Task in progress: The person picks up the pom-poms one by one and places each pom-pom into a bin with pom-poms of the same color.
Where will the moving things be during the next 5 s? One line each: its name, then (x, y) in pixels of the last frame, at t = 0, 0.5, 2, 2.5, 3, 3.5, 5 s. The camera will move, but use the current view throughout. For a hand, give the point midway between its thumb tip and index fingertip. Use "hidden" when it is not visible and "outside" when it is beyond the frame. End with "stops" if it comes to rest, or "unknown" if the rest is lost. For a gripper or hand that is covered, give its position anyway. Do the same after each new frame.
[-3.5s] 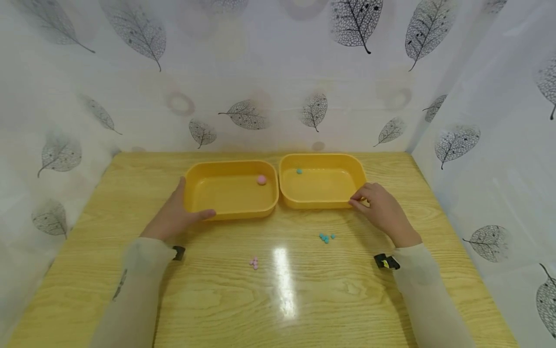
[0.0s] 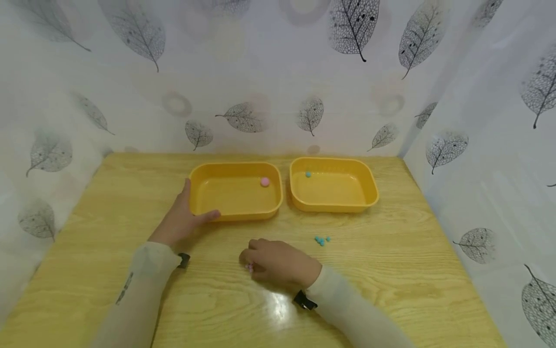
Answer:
small pink pom-pom: hidden hidden (263, 244) (266, 239) (270, 234) (274, 226) (278, 211)
right hand: (247, 271) (247, 268) (265, 247) (269, 241) (272, 234) (275, 228) (278, 212)

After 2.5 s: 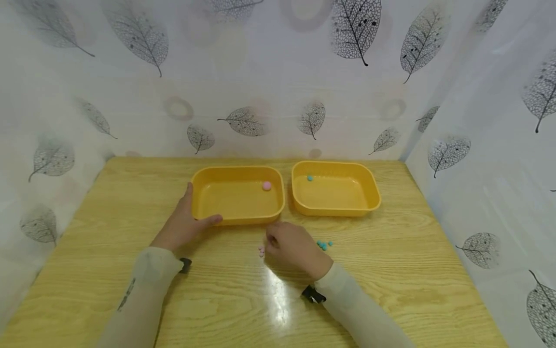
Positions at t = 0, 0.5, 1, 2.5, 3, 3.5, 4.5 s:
small pink pom-pom: (268, 243) (272, 238) (276, 230) (280, 215) (270, 186) hidden hidden
right hand: (271, 245) (274, 238) (278, 232) (281, 216) (268, 186) (252, 162) (246, 188)

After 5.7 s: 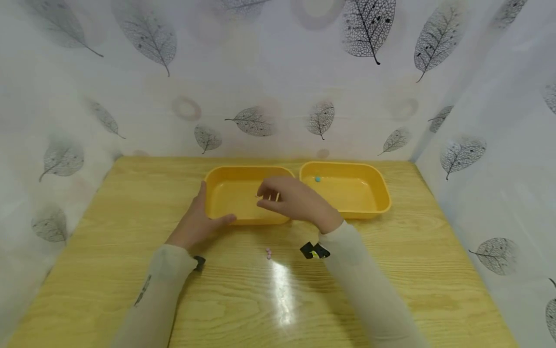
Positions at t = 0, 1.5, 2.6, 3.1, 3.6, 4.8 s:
small pink pom-pom: (268, 256) (268, 255) (269, 251) (270, 246) (267, 243) (283, 208)
right hand: (257, 202) (266, 255) (269, 253) (267, 248) (264, 248) (282, 210)

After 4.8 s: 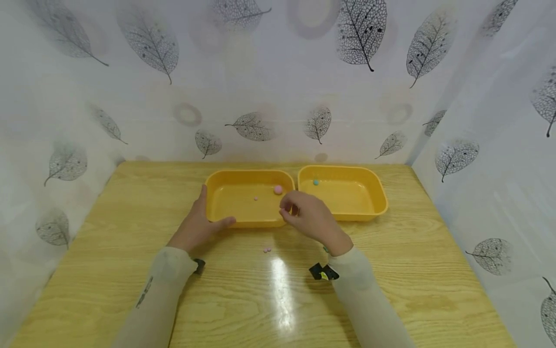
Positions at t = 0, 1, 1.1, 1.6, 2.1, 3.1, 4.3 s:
small pink pom-pom: (281, 210) (285, 207) (284, 203) (269, 179) hidden hidden (259, 201)
right hand: (281, 212) (284, 207) (283, 203) (268, 180) (254, 177) (261, 197) (271, 226)

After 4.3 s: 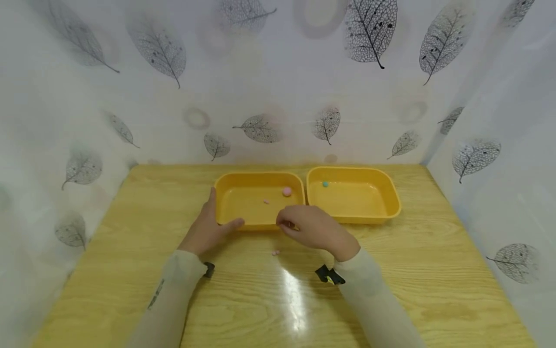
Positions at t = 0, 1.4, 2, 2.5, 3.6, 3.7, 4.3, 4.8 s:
small pink pom-pom: (274, 253) (272, 254) (271, 251) (270, 246) (289, 206) stops
right hand: (277, 228) (274, 255) (277, 253) (273, 249) (290, 210) stops

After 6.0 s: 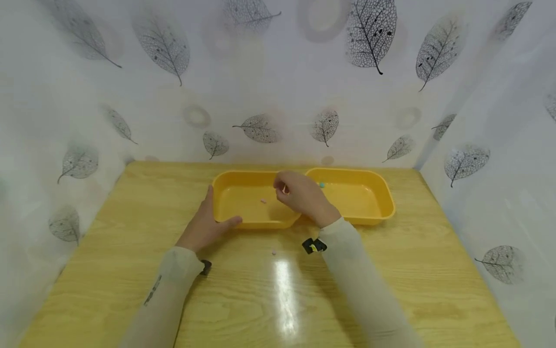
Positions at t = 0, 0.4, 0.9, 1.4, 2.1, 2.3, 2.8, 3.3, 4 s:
small pink pom-pom: (276, 189) (264, 176) hidden hidden hidden (268, 200) stops
right hand: (276, 190) (263, 178) (256, 188) (265, 199) (262, 195) (260, 191) (281, 223) (276, 250) (278, 255)

